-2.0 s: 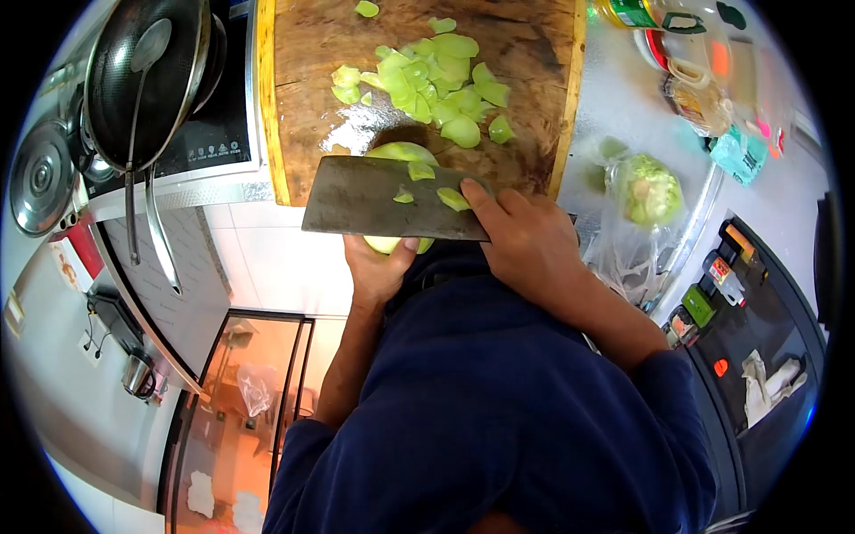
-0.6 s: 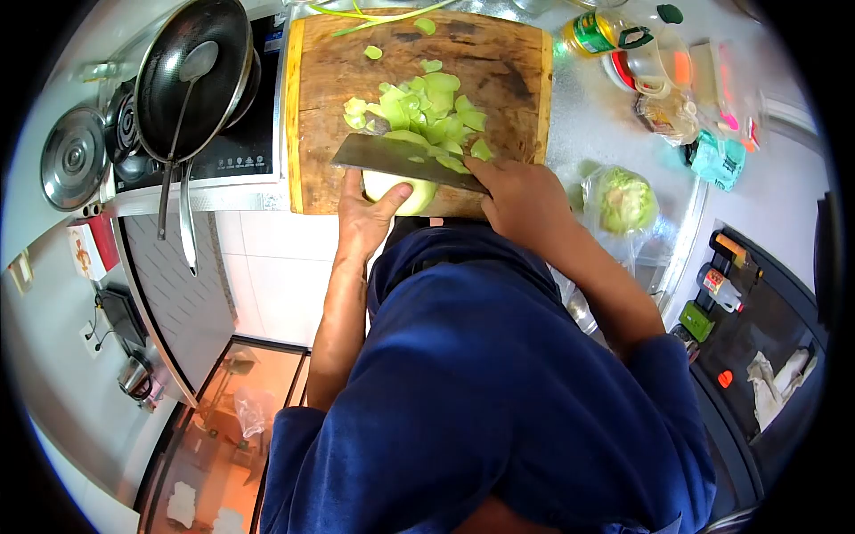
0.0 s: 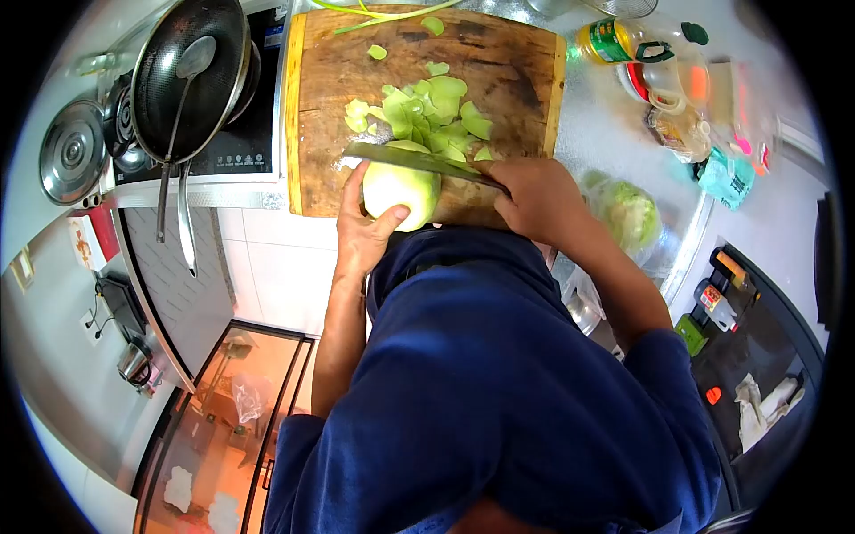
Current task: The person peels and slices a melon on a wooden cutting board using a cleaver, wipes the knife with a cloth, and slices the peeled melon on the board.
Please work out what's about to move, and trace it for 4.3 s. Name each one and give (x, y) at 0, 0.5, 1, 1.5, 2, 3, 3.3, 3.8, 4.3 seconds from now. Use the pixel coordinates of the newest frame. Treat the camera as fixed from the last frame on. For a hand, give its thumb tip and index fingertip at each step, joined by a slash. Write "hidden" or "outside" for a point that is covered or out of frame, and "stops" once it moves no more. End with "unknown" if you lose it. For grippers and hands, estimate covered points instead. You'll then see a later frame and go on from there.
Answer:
steel cleaver: (417, 162) (411, 152) (425, 156) (427, 136) (412, 151) (386, 218) (385, 209) (397, 207) (400, 196)
pale green melon: (402, 190) (412, 197) (409, 192) (403, 188) (370, 177) (388, 153) (393, 147) (375, 162) (381, 157)
left hand: (408, 205)/(368, 165) (422, 223)/(380, 168) (416, 215)/(373, 167) (408, 214)/(365, 170) (342, 187)/(332, 177) (393, 199)/(377, 170) (399, 188)/(389, 169) (393, 193)/(377, 174) (400, 186)/(381, 169)
right hand: (497, 195)/(484, 170) (490, 170)/(477, 148) (502, 197)/(490, 176) (483, 180)/(482, 172) (472, 194)/(467, 179) (457, 261)/(438, 220) (458, 258)/(430, 215) (472, 263)/(447, 217) (475, 249)/(456, 205)

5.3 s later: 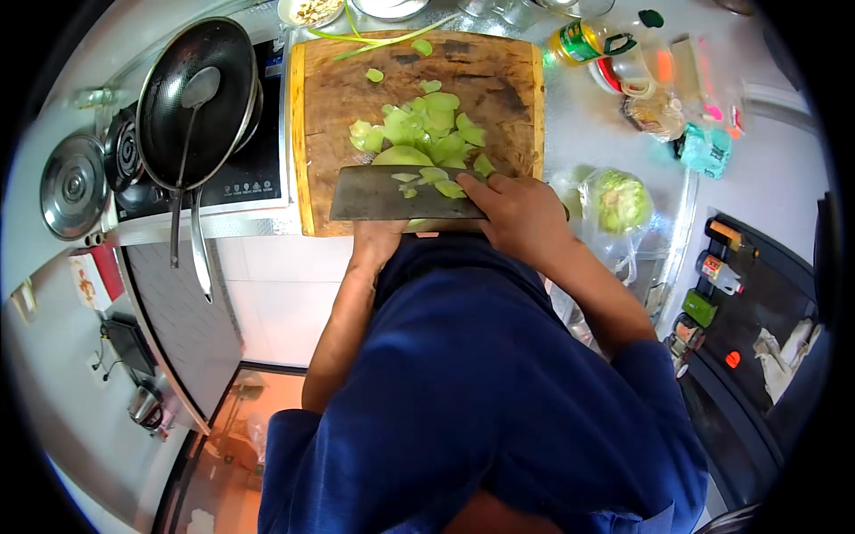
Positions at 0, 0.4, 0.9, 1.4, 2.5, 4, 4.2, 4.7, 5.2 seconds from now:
steel cleaver: (407, 194) (414, 184) (387, 151) (405, 185) (407, 185) (395, 169) (384, 149) (417, 199) (417, 192)
pale green melon: (403, 167) (406, 162) (411, 183) (401, 168) (403, 163) (395, 190) (399, 190) (407, 169) (417, 167)
left hand: (412, 201)/(403, 187) (419, 198)/(405, 185) (434, 189)/(376, 165) (414, 209)/(388, 189) (404, 187)/(390, 182) (396, 174)/(359, 163) (405, 180)/(364, 167) (419, 206)/(400, 194) (439, 204)/(410, 186)
right hand: (485, 221)/(465, 177) (495, 202)/(474, 165) (467, 161)/(463, 156) (480, 205)/(461, 169) (488, 207)/(469, 172) (470, 182)/(455, 168) (454, 170)/(444, 158) (488, 222)/(470, 184) (490, 223)/(476, 185)

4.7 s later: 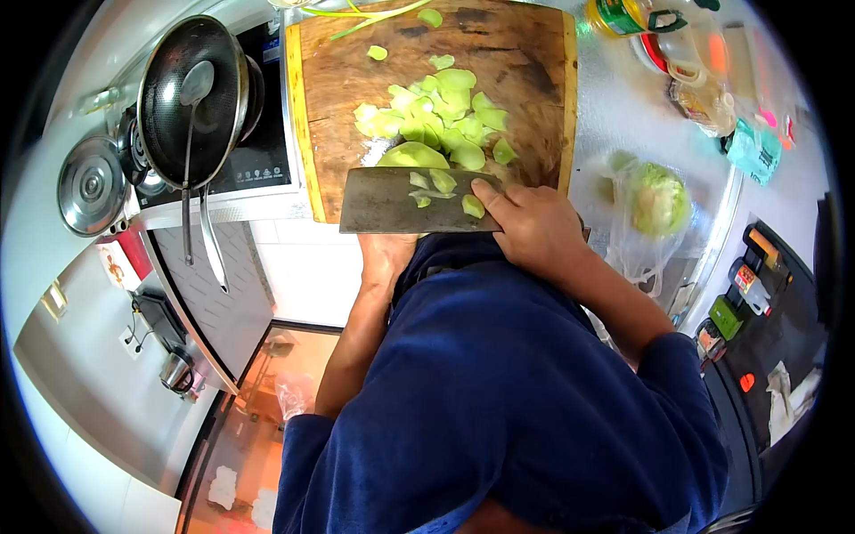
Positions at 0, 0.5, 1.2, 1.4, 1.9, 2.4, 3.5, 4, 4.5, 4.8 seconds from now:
steel cleaver: (419, 200) (421, 191) (406, 162) (401, 143) (426, 206) (431, 216) (427, 206) (413, 164) (428, 212) (424, 206)
pale green melon: (413, 162) (421, 161) (425, 186) (427, 189) (428, 180) (430, 180) (431, 188) (440, 210) (416, 184) (416, 184)
left hand: (425, 203)/(406, 188) (445, 203)/(414, 181) (443, 198)/(385, 171) (449, 210)/(392, 170) (454, 223)/(433, 204) (463, 236)/(436, 211) (459, 236)/(420, 202) (461, 237)/(401, 191) (438, 234)/(423, 216) (441, 231)/(420, 213)
right hand: (498, 227)/(479, 184) (501, 226)/(487, 183) (478, 186)/(478, 172) (476, 174)/(469, 159) (501, 222)/(485, 190) (509, 231)/(492, 198) (512, 233)/(492, 192) (494, 195)/(483, 163) (502, 227)/(483, 194) (497, 219)/(479, 187)

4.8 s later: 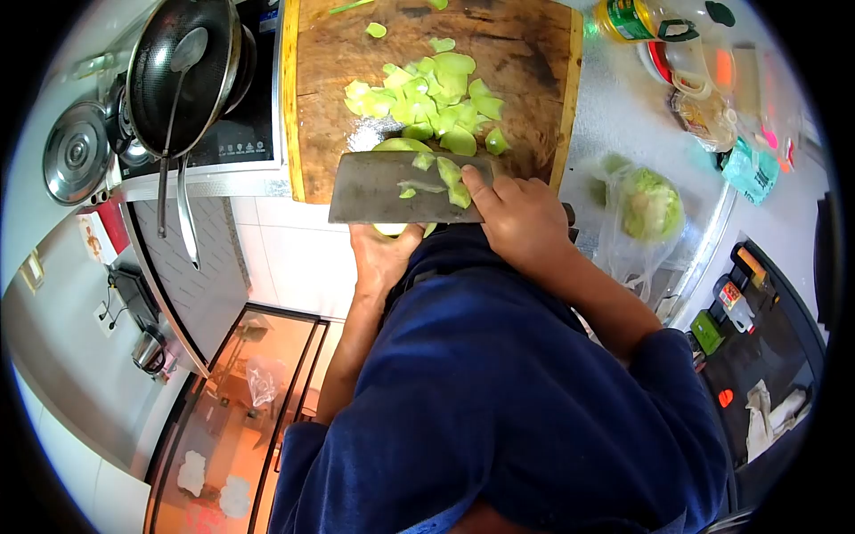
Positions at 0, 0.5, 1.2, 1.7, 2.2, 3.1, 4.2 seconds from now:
steel cleaver: (409, 188) (407, 182) (404, 200) (402, 197) (404, 193) (409, 149) (395, 181)
pale green melon: (402, 166) (402, 183) (388, 195) (385, 173) (386, 201) (385, 203) (357, 190)
left hand: (424, 217)/(404, 196) (419, 211)/(368, 179) (395, 229)/(368, 202) (386, 227)/(367, 202) (397, 232)/(364, 197) (397, 236)/(347, 186) (373, 204)/(321, 164)
right hand: (486, 208)/(469, 173) (487, 205)/(470, 170) (482, 218)/(463, 185) (480, 213)/(460, 180) (483, 213)/(463, 179) (467, 187)/(468, 177) (473, 214)/(455, 174)

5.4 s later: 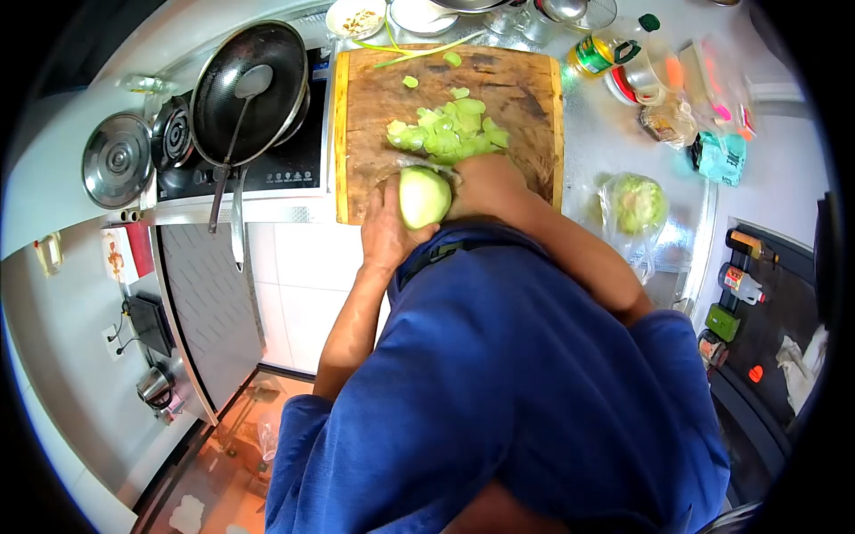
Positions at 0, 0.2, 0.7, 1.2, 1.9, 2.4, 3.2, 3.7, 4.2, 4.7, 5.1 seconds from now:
steel cleaver: (419, 164) (439, 154) (446, 206) (449, 206) (410, 170) (457, 181) (462, 215) (462, 220) (420, 178) (457, 218) (466, 222)
pale green melon: (425, 196) (423, 198) (429, 183) (430, 179) (434, 200) (426, 194) (439, 212) (437, 191) (443, 216) (452, 213) (454, 202)
left hand: (432, 228)/(397, 174) (437, 231)/(393, 179) (441, 230)/(416, 194) (448, 227)/(423, 197) (449, 230)/(406, 187) (435, 222)/(396, 177) (448, 246)/(423, 187) (452, 247)/(424, 203) (451, 249)/(414, 195) (467, 244)/(444, 214) (464, 249)/(452, 220)
right hand: (463, 185)/(463, 182) (485, 190)/(487, 185) (504, 234)/(493, 197) (503, 232)/(497, 197) (474, 184)/(464, 171) (492, 216)/(485, 195) (510, 251)/(508, 213) (516, 244)/(508, 209) (479, 200)/(475, 184) (513, 246)/(506, 210) (519, 247)/(514, 215)

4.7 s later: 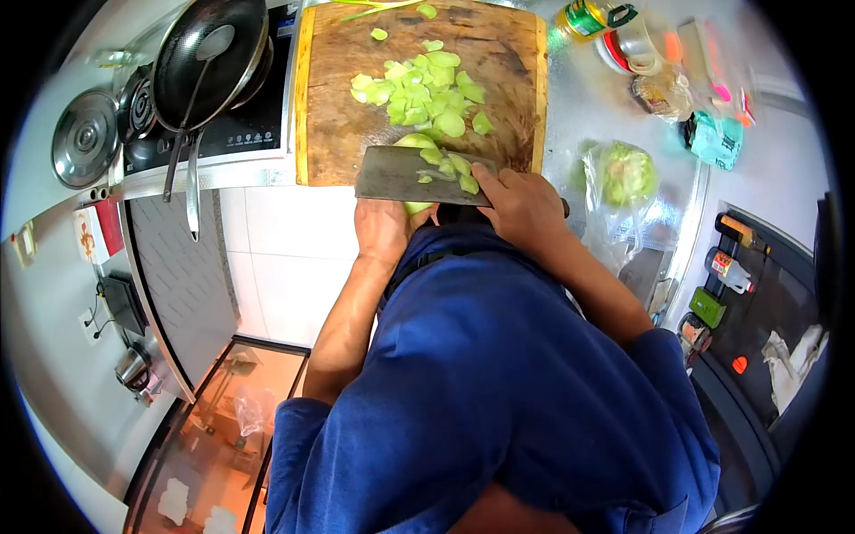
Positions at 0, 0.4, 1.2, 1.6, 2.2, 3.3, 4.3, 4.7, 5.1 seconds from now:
steel cleaver: (422, 176) (432, 181) (436, 157) (450, 154) (434, 137) (403, 157) (408, 163) (379, 131) (405, 104)
pale green melon: (417, 171) (420, 159) (415, 184) (404, 174) (395, 159) stops
left hand: (433, 206)/(408, 173) (431, 212)/(417, 179) (427, 217)/(390, 158) (419, 208)/(369, 156) (405, 198)/(360, 143) (416, 191)/(380, 147) (419, 197)/(392, 157) (416, 188)/(368, 143) (418, 191)/(372, 144)
right hand: (485, 209)/(478, 169) (492, 210)/(487, 175) (493, 198)/(485, 175) (492, 206)/(490, 193) (479, 188)/(475, 171) (464, 203)/(460, 165) (477, 190)/(462, 152) (456, 145)/(455, 139) (457, 146)/(455, 140)

